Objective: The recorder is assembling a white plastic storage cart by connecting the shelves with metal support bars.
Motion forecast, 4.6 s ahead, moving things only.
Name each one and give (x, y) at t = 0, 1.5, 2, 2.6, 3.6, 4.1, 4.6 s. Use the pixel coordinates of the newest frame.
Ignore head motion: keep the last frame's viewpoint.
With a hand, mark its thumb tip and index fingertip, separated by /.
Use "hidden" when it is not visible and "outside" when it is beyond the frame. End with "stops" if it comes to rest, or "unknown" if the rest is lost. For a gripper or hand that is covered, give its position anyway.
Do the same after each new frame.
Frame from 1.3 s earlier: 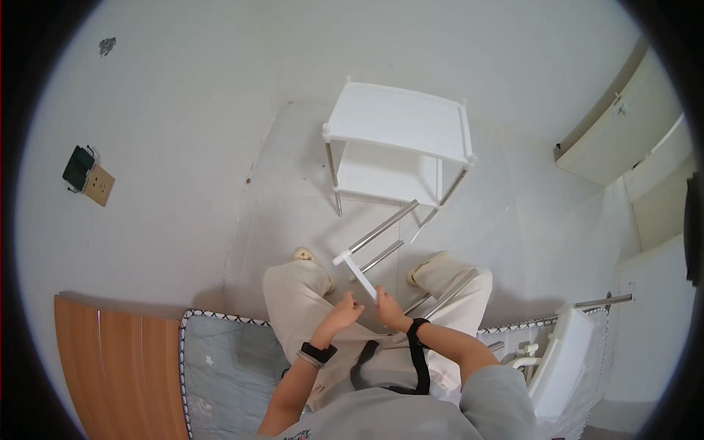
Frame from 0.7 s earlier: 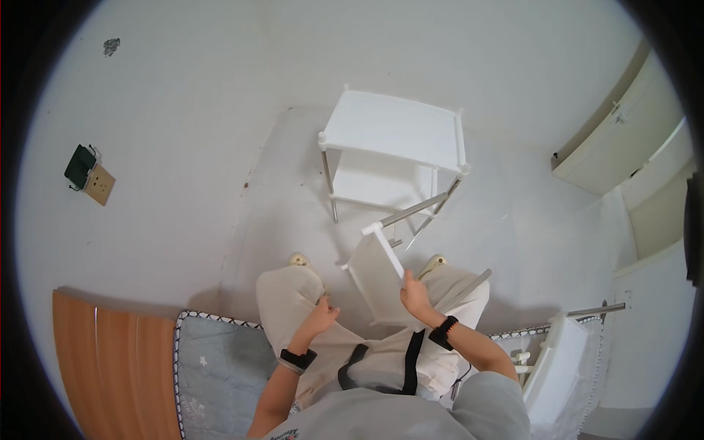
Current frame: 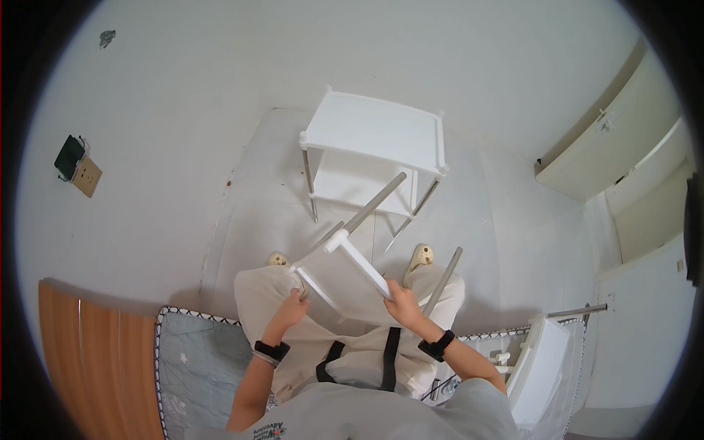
white shelf with four metal bars: (352, 280) (399, 175) (392, 182) (382, 175) (363, 174) (377, 135) (409, 50)
left hand: (308, 302)/(298, 292) (262, 180)/(269, 174) (269, 190)/(264, 174) (243, 188)/(243, 173) (211, 199)/(218, 193) (233, 137)/(239, 143) (261, 36)/(259, 44)
right hand: (387, 298)/(386, 280) (497, 223)/(499, 213) (496, 232)/(498, 219) (493, 231)/(496, 217) (494, 278)/(481, 264) (482, 235)/(482, 227) (498, 158)/(501, 154)

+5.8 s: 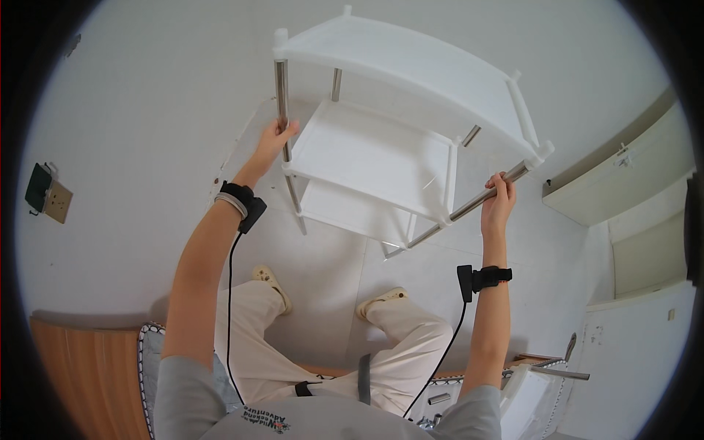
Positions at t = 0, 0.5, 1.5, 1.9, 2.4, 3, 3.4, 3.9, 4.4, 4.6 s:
white shelf with four metal bars: (418, 71) (414, 67) (413, 75) (415, 76) (404, 83) (420, 87) (422, 90) (447, 79) (462, 72) (468, 66)
white two-tier cart base: (372, 176) (372, 176) (377, 166) (376, 162) (366, 166) (386, 160) (392, 159) (361, 116) stops
left hand: (295, 121)/(293, 124) (294, 133)/(291, 138) (297, 164)/(295, 163) (291, 165)/(291, 165) (278, 173)/(279, 171) (301, 171)/(301, 170) (305, 172)/(300, 163) (319, 125)/(315, 134) (318, 111)/(303, 123) (306, 113)/(293, 127)
right hand: (496, 175)/(496, 174) (494, 175)/(494, 176) (442, 208)/(441, 210) (437, 215)/(436, 216) (427, 224)/(426, 222) (449, 224)/(448, 225) (456, 221)/(458, 223) (512, 177)/(512, 188) (521, 175)/(521, 194) (521, 171)/(522, 190)

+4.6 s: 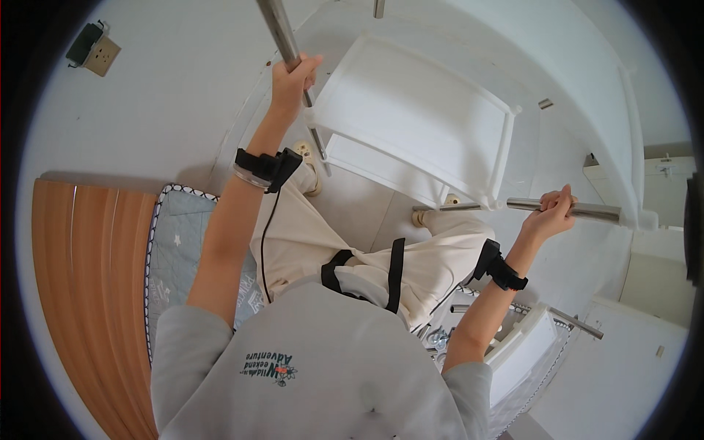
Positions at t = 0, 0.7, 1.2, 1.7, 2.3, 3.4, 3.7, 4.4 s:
white shelf with four metal bars: (556, 55) (506, 47) (504, 41) (492, 44) (486, 46) (480, 44) (482, 40) (498, 50)
left hand: (319, 58)/(300, 78) (303, 68)/(289, 85) (305, 68)/(291, 83) (297, 67)/(283, 86) (292, 69)/(282, 85) (298, 68)/(286, 85) (303, 72)/(295, 86) (304, 26)/(284, 44)
right hand: (567, 186)/(560, 208) (551, 183)/(544, 206) (546, 184)/(538, 207) (541, 186)/(533, 208) (535, 182)/(528, 203) (540, 179)/(533, 198) (539, 180)/(533, 196) (570, 181)/(567, 206)

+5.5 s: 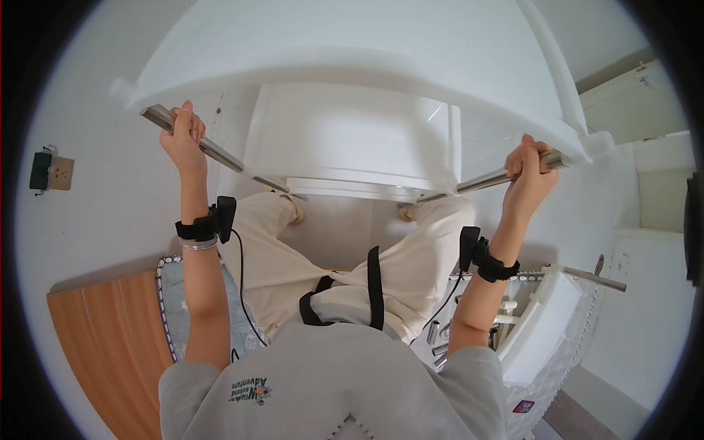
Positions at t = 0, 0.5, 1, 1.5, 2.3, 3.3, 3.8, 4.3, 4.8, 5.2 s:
white shelf with four metal bars: (368, 38) (384, 32) (385, 32) (351, 24) (349, 25) (357, 20) (351, 17) (341, 25) (351, 22) (317, 24)
left hand: (187, 103)/(185, 123) (185, 105)/(182, 124) (184, 107)/(186, 125) (200, 102)/(196, 131) (211, 113)/(208, 123) (246, 168)/(236, 157) (238, 158)/(232, 150) (224, 151)/(221, 147) (127, 115)/(140, 91) (120, 112)/(161, 85)
right hand: (530, 136)/(526, 156) (523, 137)/(523, 162) (524, 139)/(522, 159) (529, 142)/(530, 165) (535, 148)/(531, 166) (525, 140)/(523, 166) (520, 144)/(522, 167) stops

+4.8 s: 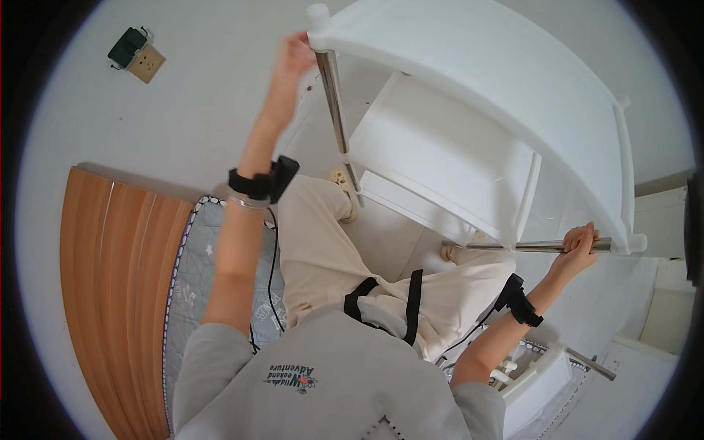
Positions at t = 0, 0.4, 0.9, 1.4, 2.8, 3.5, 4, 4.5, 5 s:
white shelf with four metal bars: (500, 75) (501, 73) (499, 79) (499, 75) (529, 85) (499, 115) (494, 115) (470, 105) (501, 93)
white two-tier cart base: (440, 163) (440, 163) (440, 163) (431, 166) (450, 160) (418, 171) (414, 171) (392, 172) (460, 203)
left hand: (300, 44)/(313, 33) (289, 38)/(334, 40) (310, 80)/(336, 108) (307, 81)/(336, 107) (343, 34)/(364, 55) (344, 69)/(342, 71) (402, 169)/(379, 167) (402, 182)/(388, 179) (380, 138)/(369, 133)
right hand: (591, 222)/(584, 245) (590, 222)/(583, 244) (587, 224)/(581, 241) (586, 224)/(580, 241) (565, 228)/(561, 244) (505, 263)/(508, 246) (583, 183)/(591, 183) (569, 170)/(567, 183) (566, 209)/(564, 233)

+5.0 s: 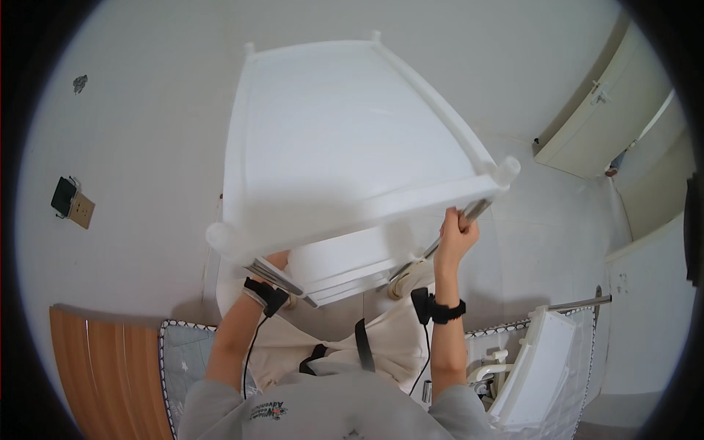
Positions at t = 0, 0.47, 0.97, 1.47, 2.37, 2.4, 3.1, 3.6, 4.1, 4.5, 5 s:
white shelf with four metal bars: (341, 137) (344, 135) (342, 135) (340, 134) (345, 132) (345, 132) (349, 139) (344, 144) (344, 146) (344, 150) (343, 153)
left hand: (268, 226)/(260, 225) (265, 185)/(259, 183) (254, 254)/(247, 250) (395, 267)/(397, 246) (397, 276)/(402, 250) (398, 276)/(403, 250) (422, 273)/(422, 252) (424, 270)/(422, 256) stops
right hand: (446, 206)/(455, 230) (418, 235)/(425, 254) (408, 243)/(412, 248) (416, 231)/(424, 251) (419, 232)/(421, 246) (418, 233)/(422, 247) (428, 222)/(432, 232) (433, 225)/(436, 236) stops

